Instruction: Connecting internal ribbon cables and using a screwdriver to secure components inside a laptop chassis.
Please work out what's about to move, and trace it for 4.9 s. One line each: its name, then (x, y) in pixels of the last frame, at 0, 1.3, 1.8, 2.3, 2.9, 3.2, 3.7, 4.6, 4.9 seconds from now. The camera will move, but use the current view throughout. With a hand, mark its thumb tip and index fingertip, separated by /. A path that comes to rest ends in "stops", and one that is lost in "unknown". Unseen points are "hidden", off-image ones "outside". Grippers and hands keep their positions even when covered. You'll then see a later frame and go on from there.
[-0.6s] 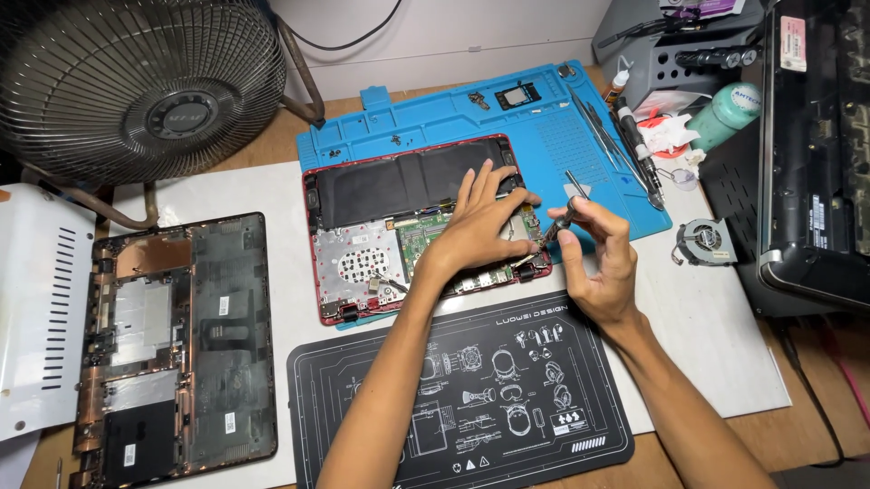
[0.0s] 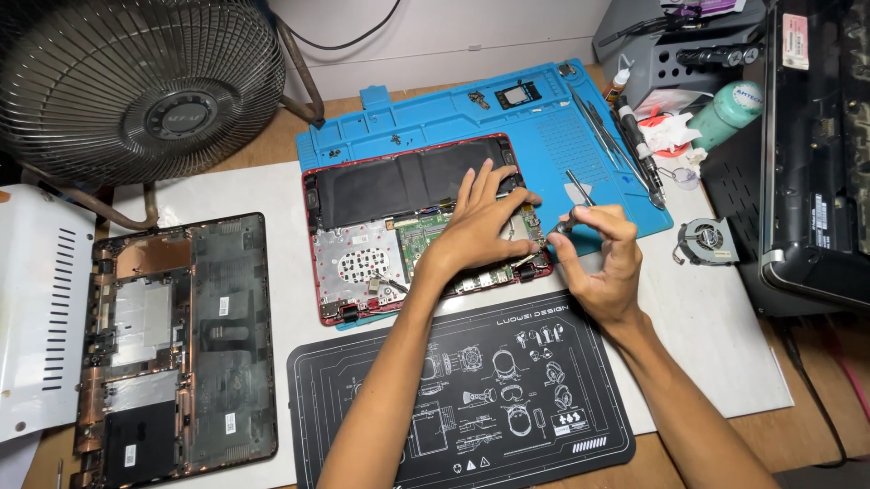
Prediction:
precision screwdriver with silver cap: (559, 228) (560, 226) (581, 224) (531, 263) (533, 263) (533, 256) (535, 263) (536, 254) (532, 252)
left hand: (537, 255)/(533, 206) (539, 254)/(534, 205) (538, 248)/(533, 203) (492, 233)/(506, 222) (486, 293)/(495, 290) (495, 296)/(506, 283) (499, 297)/(513, 277) stops
right hand: (555, 233)/(581, 208) (552, 234)/(577, 205) (567, 227)/(582, 205) (521, 275)/(524, 256) (520, 270)/(519, 258) (530, 268)/(526, 255) (527, 279)/(530, 263) (525, 260)/(523, 253) (526, 260)/(521, 253)

